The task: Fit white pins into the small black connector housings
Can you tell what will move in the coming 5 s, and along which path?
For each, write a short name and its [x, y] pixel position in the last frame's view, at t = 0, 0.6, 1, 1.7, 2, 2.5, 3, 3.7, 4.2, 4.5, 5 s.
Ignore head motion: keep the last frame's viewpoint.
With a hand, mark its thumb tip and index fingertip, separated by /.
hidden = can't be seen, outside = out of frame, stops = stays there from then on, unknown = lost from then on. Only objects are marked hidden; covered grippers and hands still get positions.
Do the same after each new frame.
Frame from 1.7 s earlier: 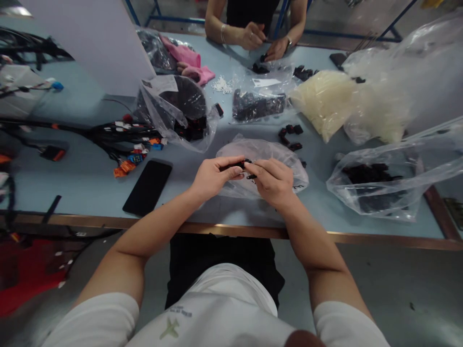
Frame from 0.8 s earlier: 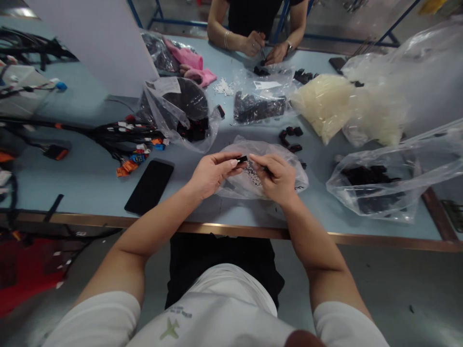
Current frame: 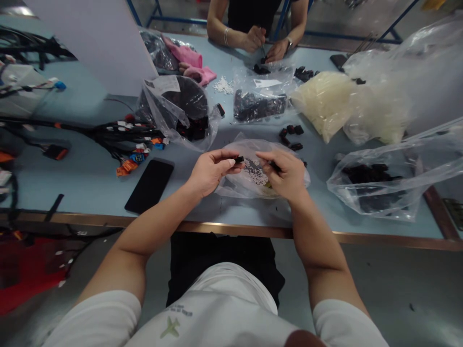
small black connector housing: [239, 159] [241, 158] [244, 163] [246, 164] [242, 160] [240, 163] [243, 162] [244, 164] stops
black pen-like insertion tool: [276, 168] [256, 174] [267, 171] [252, 176] [248, 178] [258, 175] [281, 166] [272, 167] stops
left hand: [238, 161]/[237, 156] [242, 160]/[239, 154] [246, 167]/[243, 157] [247, 169]/[245, 159] [243, 164]/[241, 155] [244, 164]/[239, 158] [245, 165]/[241, 157] [247, 170]/[245, 159] stops
right hand: [263, 162]/[253, 156] [252, 173]/[252, 175] [252, 166]/[249, 165] [253, 170]/[241, 167] [249, 172]/[235, 162] [246, 172]/[236, 161] [279, 159]/[257, 157] [255, 166]/[252, 165] [255, 167]/[250, 169] stops

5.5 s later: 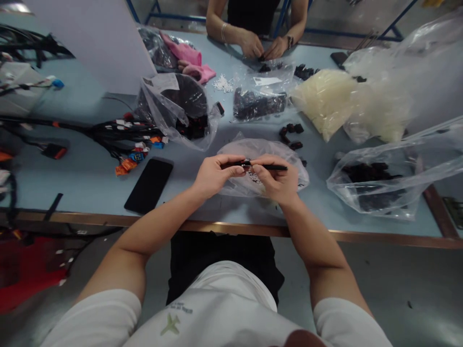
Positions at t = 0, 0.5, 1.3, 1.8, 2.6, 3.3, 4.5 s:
small black connector housing: [245, 164] [244, 165] [244, 163] [244, 164] hidden hidden [303, 154]
black pen-like insertion tool: [270, 167] [270, 168] [269, 168] [268, 168] [314, 144] [289, 172] [257, 172]
left hand: [247, 170]/[245, 159] [248, 170]/[245, 160] [245, 168]/[244, 158] [245, 169]/[244, 158] [226, 142]/[223, 142] [199, 141]/[204, 130] [241, 163]/[238, 152]
right hand: [253, 165]/[249, 165] [253, 167]/[249, 168] [254, 166]/[249, 168] [252, 166]/[248, 169] [302, 140]/[303, 140] [274, 167]/[267, 173] [253, 171]/[250, 174]

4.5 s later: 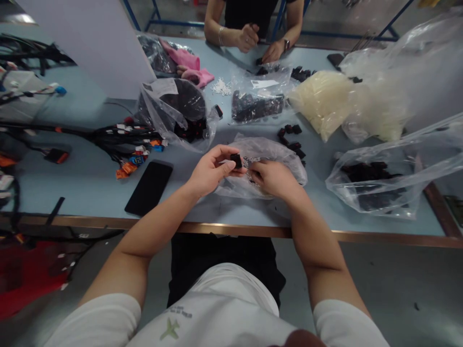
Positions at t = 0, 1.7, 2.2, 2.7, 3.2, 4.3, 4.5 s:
small black connector housing: [236, 161] [240, 170] [239, 172] [241, 177] [244, 180] [242, 173] [243, 171]
black pen-like insertion tool: [256, 173] [267, 172] [266, 175] [264, 174] [258, 171] stops
left hand: [240, 164]/[236, 154] [248, 175]/[243, 164] [246, 178]/[243, 169] [247, 182]/[245, 173] [248, 183]/[245, 177] [243, 175]/[242, 172] [244, 175]/[240, 171]
right hand: [252, 172]/[249, 175] [249, 170]/[248, 169] [246, 174]/[245, 175] [244, 181]/[249, 180] [246, 186]/[250, 173] [242, 176]/[246, 168] [244, 173]/[246, 166]

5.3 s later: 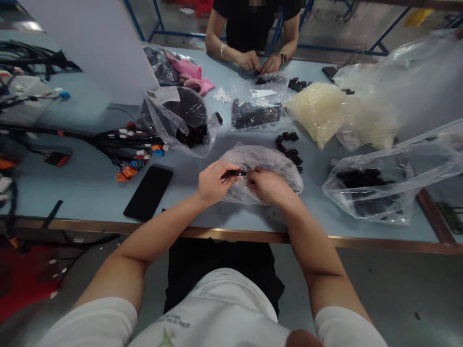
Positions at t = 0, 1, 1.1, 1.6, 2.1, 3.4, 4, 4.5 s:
black pen-like insertion tool: [252, 182] [260, 181] [260, 181] [255, 186] [264, 177] [269, 177] [269, 179] [267, 181]
right hand: [249, 183]/[249, 182] [249, 174]/[242, 175] [249, 175]/[241, 176] [248, 178]/[235, 174] [255, 170]/[242, 160] [251, 174]/[253, 175] [250, 177]/[252, 178] [251, 180]/[252, 182]

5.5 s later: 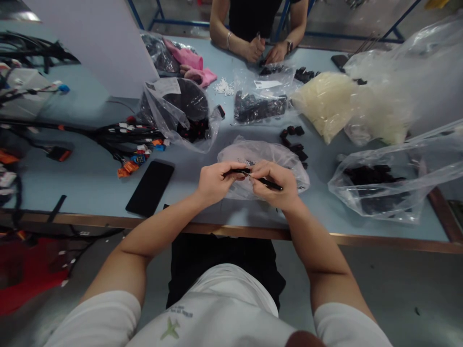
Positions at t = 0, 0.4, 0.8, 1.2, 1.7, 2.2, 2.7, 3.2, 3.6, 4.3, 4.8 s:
small black connector housing: [245, 172] [244, 169] [244, 169] [303, 151] [301, 150] stops
small black connector housing: hidden hidden hidden hidden hidden hidden [209, 137] [237, 155] [234, 163] stops
black pen-like insertion tool: [268, 182] [279, 175] [265, 177] [309, 151] [313, 157] [278, 176] [265, 176] [257, 176] [262, 174] [268, 167] [268, 169]
left hand: [242, 173]/[246, 166] [244, 171]/[245, 165] [247, 173]/[245, 164] [218, 142]/[215, 141] [193, 148]/[199, 138] [198, 143]/[203, 139] [206, 137]/[211, 132] [238, 155]/[236, 150] [235, 154]/[229, 159] [239, 167]/[239, 158] [239, 167]/[240, 159]
right hand: [251, 181]/[252, 184] [260, 171]/[256, 171] [249, 173]/[245, 168] [297, 149]/[300, 149] [300, 145]/[296, 143] [261, 168]/[260, 177] [257, 169]/[248, 166] [254, 175]/[251, 178] [258, 175]/[251, 174] [261, 164]/[254, 160] [260, 168]/[254, 166]

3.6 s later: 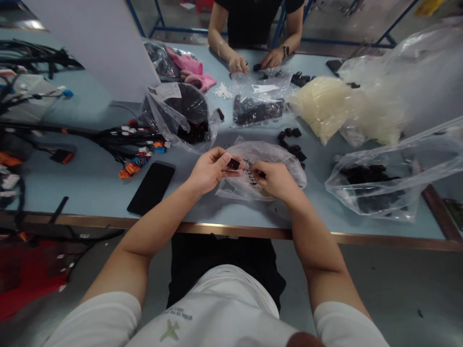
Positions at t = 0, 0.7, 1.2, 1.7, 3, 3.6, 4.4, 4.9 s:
small black connector housing: [234, 164] [233, 164] [236, 164] [235, 162] [228, 160] [224, 161] [235, 167] [233, 168]
left hand: [234, 155]/[229, 159] [238, 167]/[238, 159] [238, 167]/[239, 160] [237, 165]/[236, 156] [231, 165]/[231, 154] [228, 165]/[230, 156] [243, 172]/[242, 163] [242, 172]/[242, 163]
right hand: [258, 175]/[250, 175] [260, 165]/[253, 161] [259, 169]/[253, 167] [259, 167]/[255, 166] [263, 161]/[257, 161] [255, 162]/[253, 163] [244, 168]/[240, 169] [242, 170]/[237, 170]

